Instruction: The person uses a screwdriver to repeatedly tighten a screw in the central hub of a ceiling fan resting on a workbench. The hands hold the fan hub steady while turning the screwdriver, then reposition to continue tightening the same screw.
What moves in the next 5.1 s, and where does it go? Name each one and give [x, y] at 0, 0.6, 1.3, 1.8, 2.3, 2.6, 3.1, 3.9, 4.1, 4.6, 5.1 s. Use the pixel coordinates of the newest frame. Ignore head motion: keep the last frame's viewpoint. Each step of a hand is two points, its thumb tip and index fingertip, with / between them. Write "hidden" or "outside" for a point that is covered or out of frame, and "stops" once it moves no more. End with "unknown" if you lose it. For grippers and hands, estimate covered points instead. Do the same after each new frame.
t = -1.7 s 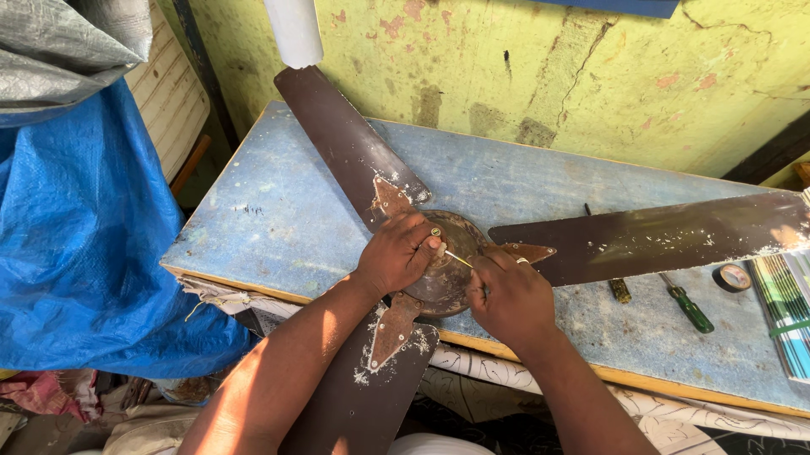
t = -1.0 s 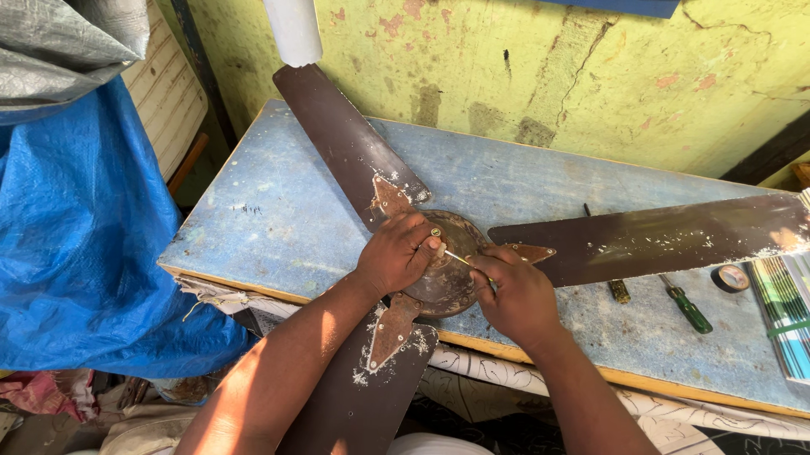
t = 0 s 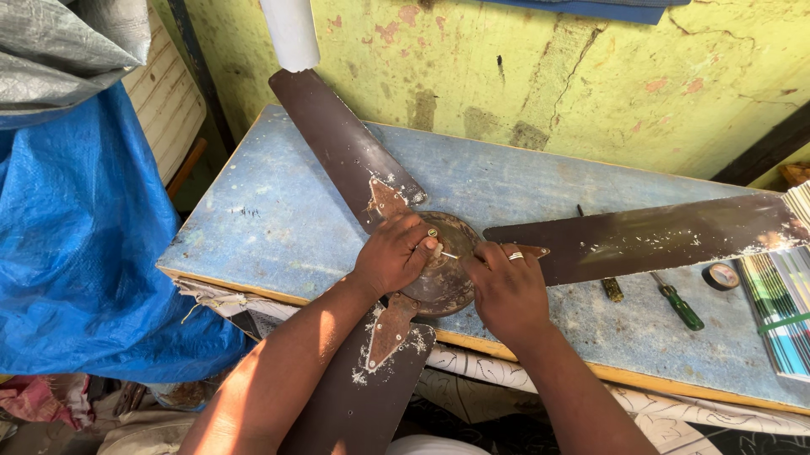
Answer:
yellow-handled screwdriver: [456, 258] [488, 250] [460, 255] [474, 249] [512, 250] [513, 252] [484, 246] [481, 236] [482, 235] [482, 237] [471, 252]
left hand: [434, 240]/[432, 236] [432, 239]/[432, 232] [434, 238]/[433, 231] [432, 237]/[429, 230] [432, 236]/[430, 230] [430, 235]/[430, 228] [434, 253]/[432, 225] [438, 249]/[438, 226] [436, 249]/[439, 227] [440, 251]/[440, 224] [429, 246]/[421, 221]
right hand: [479, 273]/[467, 260] [493, 268]/[488, 243] [442, 253]/[443, 248] [455, 251]/[457, 254] [488, 250]/[490, 245] [494, 246]/[496, 248] [464, 254]/[465, 250] [461, 239]/[458, 240] [461, 240]/[460, 241] [457, 244]/[459, 243] [451, 253]/[453, 251]

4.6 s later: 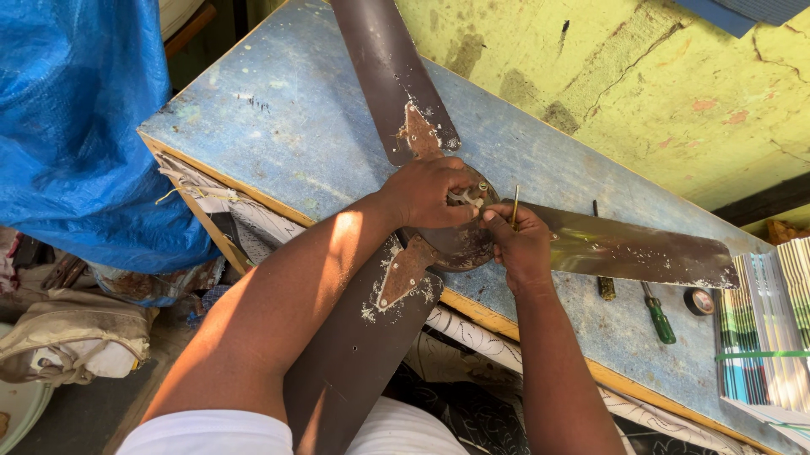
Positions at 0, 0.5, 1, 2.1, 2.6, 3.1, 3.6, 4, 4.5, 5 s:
yellow-handled screwdriver: [515, 212] [501, 225] [519, 242] [449, 228] [451, 229] [465, 216] [450, 215] [461, 207] [458, 229] [458, 222]
left hand: [472, 215]/[474, 187] [461, 206]/[457, 178] [499, 269]/[494, 236] [437, 246]/[429, 237] [443, 237]/[442, 258] [439, 237]/[458, 206] [440, 230]/[436, 220] [441, 235]/[457, 193] [469, 246]/[459, 265] [456, 238]/[433, 240]
right hand: [487, 212]/[487, 213] [481, 220]/[483, 218] [545, 231]/[535, 228] [512, 204]/[508, 203] [509, 203]/[504, 201] stops

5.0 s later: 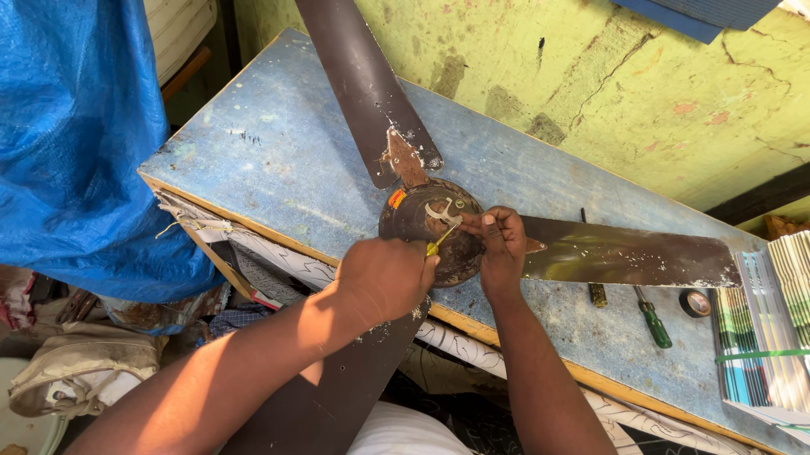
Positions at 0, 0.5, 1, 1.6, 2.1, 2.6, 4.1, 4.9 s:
yellow-handled screwdriver: [437, 244] [432, 248] [431, 245] [434, 244] [447, 254] [428, 216] [430, 196] [427, 194]
left hand: [435, 259]/[414, 262] [424, 256]/[427, 275] [429, 263]/[410, 261] [429, 261]/[412, 263] [434, 269]/[421, 293] [421, 230]/[418, 240] [438, 205]/[428, 203] [433, 204]/[424, 197]
right hand: [489, 217]/[484, 215] [489, 216]/[483, 214] [488, 216]/[483, 215] [489, 217]/[483, 215] [485, 217]/[482, 216] [464, 238]/[470, 230] [451, 230]/[459, 226] [423, 255]/[443, 228]

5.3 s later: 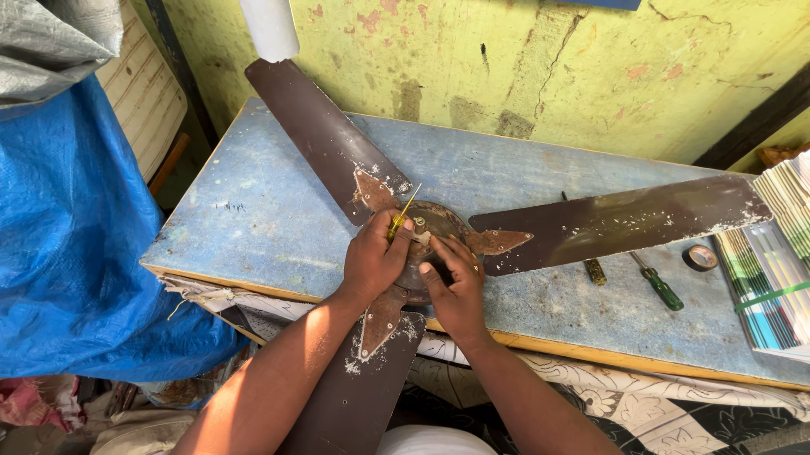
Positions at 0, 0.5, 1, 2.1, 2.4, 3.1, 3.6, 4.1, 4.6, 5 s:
yellow-handled screwdriver: [400, 217] [400, 219] [400, 219] [402, 206] [414, 223] [489, 256] [478, 262] [477, 258] [473, 260] [467, 262]
left hand: [409, 223]/[402, 222] [412, 226]/[401, 217] [411, 226]/[401, 222] [396, 218]/[400, 215] [420, 228]/[418, 214] [433, 259]/[423, 203] [425, 246]/[429, 226] stops
right hand: [421, 266]/[430, 239] [423, 265]/[430, 239] [421, 265]/[430, 239] [423, 264]/[436, 237] [434, 269]/[463, 230] [500, 271]/[506, 254] [492, 275]/[495, 261] [483, 269]/[492, 259] [481, 268]/[486, 263] [475, 270]/[480, 266]

